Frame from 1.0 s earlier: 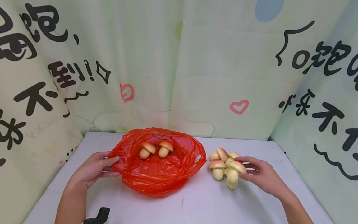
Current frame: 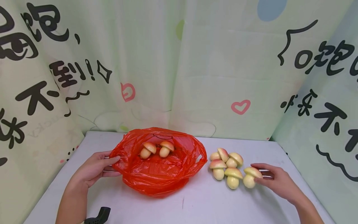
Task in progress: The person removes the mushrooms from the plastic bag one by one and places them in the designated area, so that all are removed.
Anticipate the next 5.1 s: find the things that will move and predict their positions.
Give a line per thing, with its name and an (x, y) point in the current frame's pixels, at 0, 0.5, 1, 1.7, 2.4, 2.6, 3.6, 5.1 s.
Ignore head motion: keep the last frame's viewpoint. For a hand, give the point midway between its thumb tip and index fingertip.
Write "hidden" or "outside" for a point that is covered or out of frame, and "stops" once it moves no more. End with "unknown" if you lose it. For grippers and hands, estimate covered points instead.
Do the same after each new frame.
right hand: (254, 171) (252, 173) (251, 173) (250, 172) (252, 164) (250, 161) (205, 145) (169, 143)

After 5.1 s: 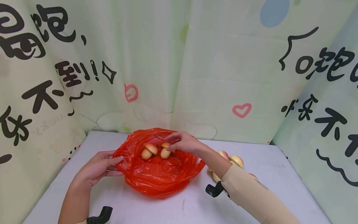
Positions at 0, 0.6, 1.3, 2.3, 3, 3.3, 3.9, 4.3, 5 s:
right hand: (171, 144) (168, 145) (169, 149) (167, 153) (168, 153) (165, 154) (164, 155) (166, 156) (169, 156)

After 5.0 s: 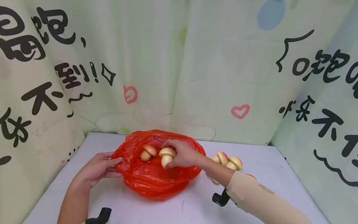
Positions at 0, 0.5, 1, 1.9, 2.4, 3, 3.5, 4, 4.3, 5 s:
cream toy mushroom with reddish cap: (167, 157) (174, 158) (185, 163) (201, 171) (208, 179) (213, 185) (212, 190) stops
right hand: (168, 157) (175, 158) (186, 162) (201, 170) (209, 178) (213, 185) (215, 185) (215, 184) stops

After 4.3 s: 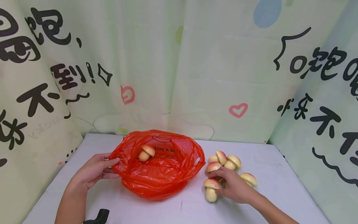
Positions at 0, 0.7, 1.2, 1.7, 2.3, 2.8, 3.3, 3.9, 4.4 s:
right hand: (214, 182) (215, 182) (215, 181) (212, 175) (205, 168) (199, 163) (191, 155) (185, 150) (181, 147)

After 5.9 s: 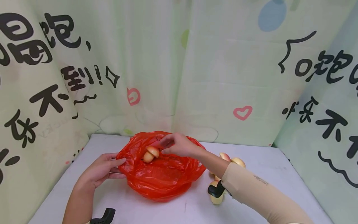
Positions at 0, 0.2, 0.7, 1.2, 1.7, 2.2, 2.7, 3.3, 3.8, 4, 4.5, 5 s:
right hand: (165, 148) (162, 148) (159, 149) (155, 152) (155, 151) (154, 153) (154, 155) stops

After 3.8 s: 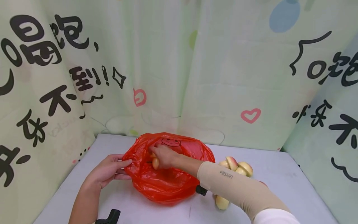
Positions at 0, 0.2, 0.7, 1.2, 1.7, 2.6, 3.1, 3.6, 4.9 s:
cream toy mushroom with reddish cap: (155, 161) (155, 161) (155, 160) (157, 160) (160, 160) (167, 159) (173, 157) (181, 156) (202, 159)
right hand: (158, 159) (158, 158) (158, 158) (160, 159) (162, 160) (168, 161) (174, 158) (182, 157) (202, 159)

